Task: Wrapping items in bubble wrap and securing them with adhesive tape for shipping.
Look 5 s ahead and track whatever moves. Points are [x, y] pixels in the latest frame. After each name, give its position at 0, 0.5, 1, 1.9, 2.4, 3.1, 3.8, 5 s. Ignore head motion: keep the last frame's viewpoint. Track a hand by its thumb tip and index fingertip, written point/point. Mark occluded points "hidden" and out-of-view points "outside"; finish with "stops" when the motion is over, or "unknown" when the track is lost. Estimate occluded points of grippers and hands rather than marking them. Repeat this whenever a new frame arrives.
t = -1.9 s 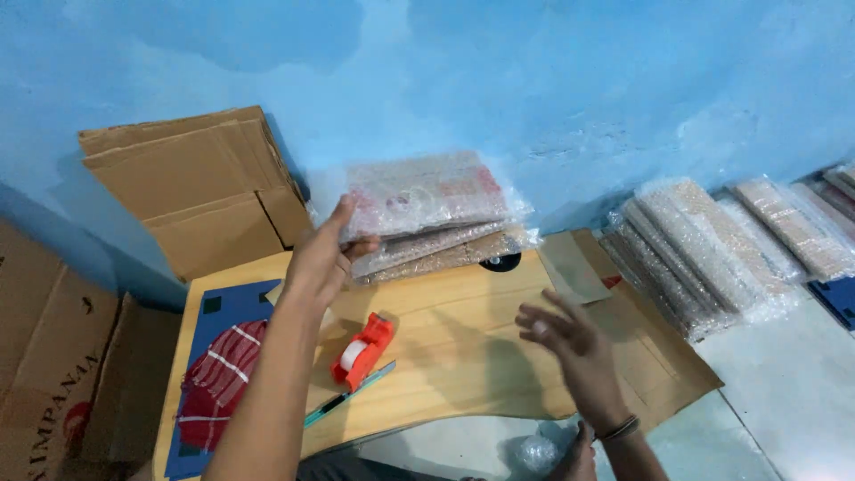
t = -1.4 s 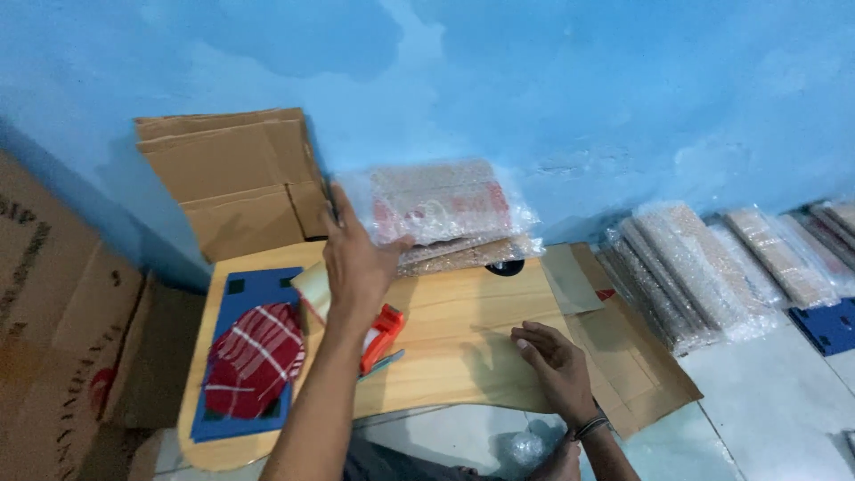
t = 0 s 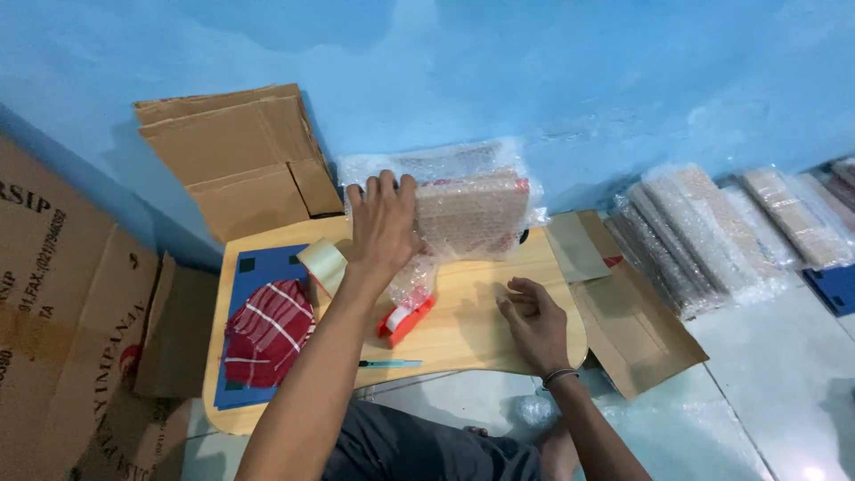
bubble-wrapped cardboard package with red markings: [457, 218] [475, 227] [563, 175] [547, 314] [415, 287] [340, 173] [452, 175] [447, 177]
left hand: [417, 243]/[409, 188] [431, 242]/[438, 215] [512, 234]/[497, 206] [462, 416]/[465, 361] [386, 402]/[375, 358] [285, 190]/[291, 197] [392, 150]/[383, 166] [428, 221]/[434, 172]
right hand: [499, 300]/[513, 283] [503, 296]/[510, 290] [577, 274]/[568, 247] [579, 378]/[571, 365] [449, 373]/[451, 335] [479, 245]/[501, 194] [496, 236]/[497, 209] [481, 247]/[516, 209]

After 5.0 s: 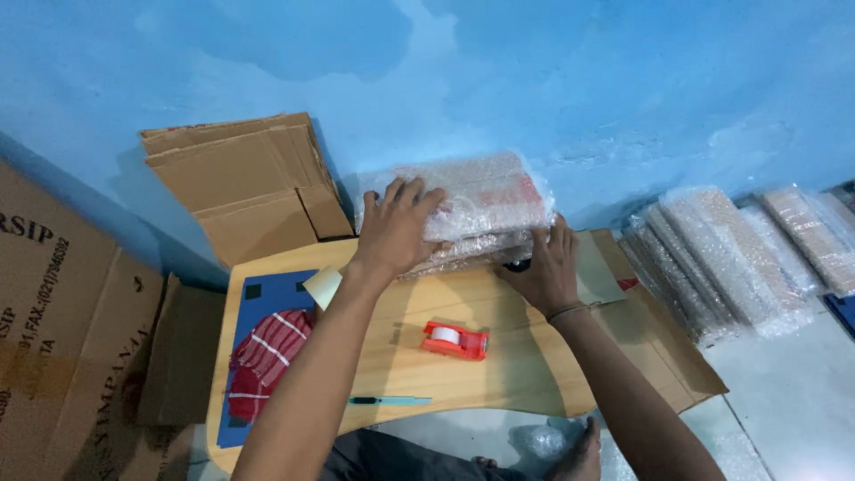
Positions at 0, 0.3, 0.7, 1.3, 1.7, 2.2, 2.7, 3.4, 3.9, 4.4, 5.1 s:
bubble-wrapped cardboard package with red markings: [457, 198] [457, 184] [502, 288] [470, 299] [474, 270] [481, 271] [472, 261] [473, 262] [470, 259] [464, 249] [457, 259]
stack of bubble-wrapped cardboard packages: [468, 250] [468, 250] [437, 198] [437, 200] [436, 199] [436, 198] [447, 196] stops
left hand: [438, 244]/[443, 192] [426, 221]/[441, 185] [429, 325]/[451, 295] [412, 328]/[447, 294] [443, 294]/[456, 265] [455, 294]/[441, 277] [462, 292]/[442, 277] [467, 268]/[459, 214] [436, 232]/[453, 181] [435, 246]/[454, 194] [447, 230]/[450, 184]
right hand: [493, 268]/[529, 228] [493, 261]/[515, 203] [496, 233]/[513, 198] [485, 223]/[509, 191] [481, 226]/[511, 191] [485, 236]/[507, 187] [491, 283]/[510, 218] [497, 285]/[507, 196] [484, 283]/[515, 215] [482, 256]/[543, 217] [487, 290]/[540, 246]

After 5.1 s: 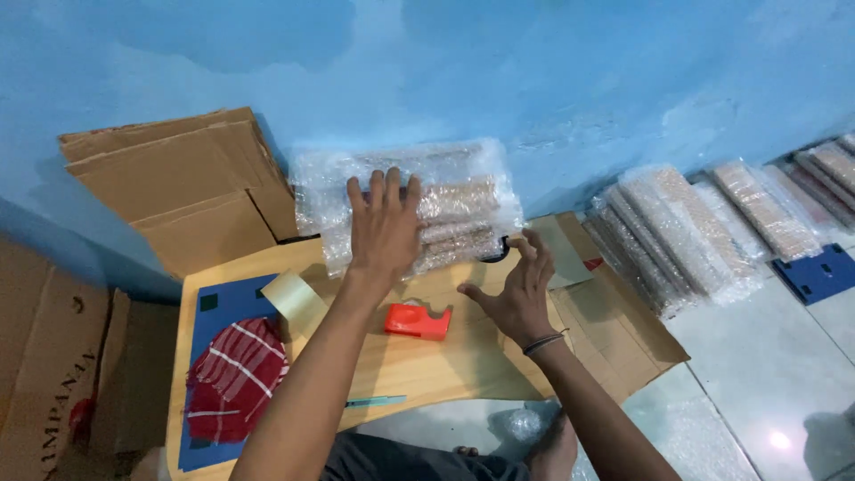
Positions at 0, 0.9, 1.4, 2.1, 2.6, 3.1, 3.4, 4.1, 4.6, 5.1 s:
red tape dispenser: [418, 321] [415, 319] [427, 328] [346, 346] stops
loose sheet of bubble wrap: hidden [657, 462] [657, 462] [657, 462] [657, 462] [657, 462] [657, 462] [657, 462] [747, 460] outside
left hand: [416, 231]/[415, 183] [406, 341]/[388, 303] [416, 348]/[398, 318] [329, 372]/[315, 342] [334, 377]/[308, 341] outside [509, 478]/[505, 474] [637, 480]/[632, 462] [629, 478]/[627, 465] outside/[632, 477]
right hand: [460, 289]/[510, 242] [467, 356]/[482, 321] [465, 354]/[484, 324] [462, 358]/[480, 326] [461, 358]/[482, 326] [517, 370]/[523, 359] [604, 404]/[613, 394] outside outside outside

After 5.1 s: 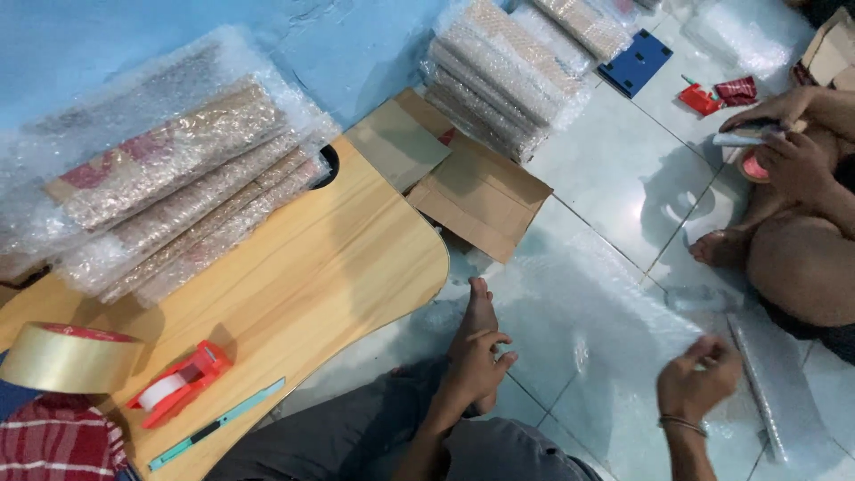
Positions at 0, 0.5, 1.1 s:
loose sheet of bubble wrap: [608, 321] [569, 381] [254, 415]
left hand: [512, 357]/[510, 344] [435, 348]/[488, 298] [264, 406]/[244, 362]
right hand: [704, 339]/[706, 341] [718, 326]/[730, 326] [435, 416]/[438, 417]

